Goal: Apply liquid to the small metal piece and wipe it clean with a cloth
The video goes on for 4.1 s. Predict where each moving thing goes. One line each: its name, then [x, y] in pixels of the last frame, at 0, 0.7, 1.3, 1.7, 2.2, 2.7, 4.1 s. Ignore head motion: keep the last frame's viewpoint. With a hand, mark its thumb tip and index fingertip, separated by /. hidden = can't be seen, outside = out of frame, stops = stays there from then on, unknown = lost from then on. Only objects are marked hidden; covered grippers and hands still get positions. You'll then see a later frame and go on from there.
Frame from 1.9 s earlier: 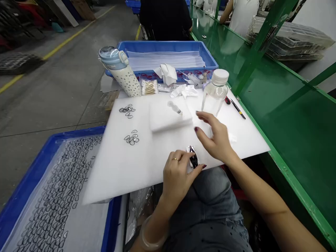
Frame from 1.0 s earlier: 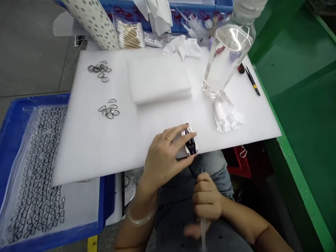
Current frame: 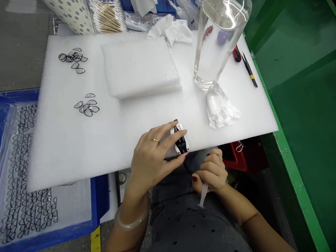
small black and white metal car body: [180, 139] [180, 140] [181, 141] [182, 146] stops
clear plastic syringe: [205, 189] [201, 186] [211, 203] [229, 147] [220, 137] [233, 141] hidden
left hand: [183, 148]/[185, 133] [184, 148]/[187, 133] [186, 151]/[183, 133] [188, 155]/[181, 135] [187, 155]/[180, 135] [186, 150]/[179, 133] [190, 160]/[182, 133]
right hand: [194, 173]/[196, 179] [190, 171]/[198, 176] [197, 189]/[199, 190] unknown

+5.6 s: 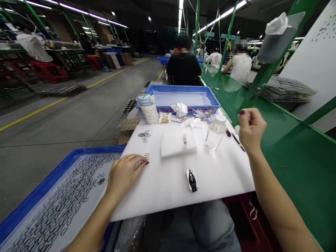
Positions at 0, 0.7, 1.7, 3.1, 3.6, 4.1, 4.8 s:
white wiping cloth: [238, 130] [237, 134] [240, 118] [183, 184] [183, 187] [183, 186] [200, 178]
clear bottle with white cap: [216, 134] [224, 131] [214, 130] stops
small black-rimmed clear piece: hidden [150, 177] [177, 184] [176, 185] [178, 189] [178, 188] [197, 179]
left hand: [147, 162]/[148, 163] [150, 177]/[153, 177] [176, 179]/[182, 178] [178, 184]/[179, 182] [181, 188]/[180, 185] [183, 188]/[178, 186] [191, 184]/[194, 179]
right hand: [243, 110]/[242, 117] [240, 119]/[237, 123] [246, 101]/[243, 105] [185, 190]/[180, 189] [186, 193]/[181, 192] [186, 192]/[179, 191] [199, 179]/[197, 179]

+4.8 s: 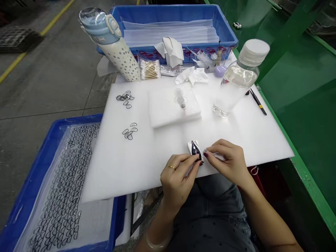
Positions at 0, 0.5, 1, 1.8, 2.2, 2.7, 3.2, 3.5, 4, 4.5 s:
small black and white metal car body: [196, 152] [196, 153] [196, 153] [196, 153] [198, 154] [195, 157] stops
white wiping cloth: [208, 153] [206, 155] hidden hidden [210, 148] [211, 152] [210, 164] [225, 132] stops
left hand: [196, 159]/[200, 155] [193, 158]/[192, 148] [192, 158]/[194, 150] [192, 157]/[195, 149] [196, 163]/[204, 145] [195, 159]/[195, 150] stops
right hand: [207, 154]/[204, 153] [204, 154]/[201, 155] [203, 153]/[201, 154] [203, 152]/[201, 155] [215, 149]/[208, 148] [208, 157]/[202, 152] [215, 165]/[205, 160] [218, 155]/[210, 149] [203, 166]/[200, 160] [206, 165]/[201, 159]

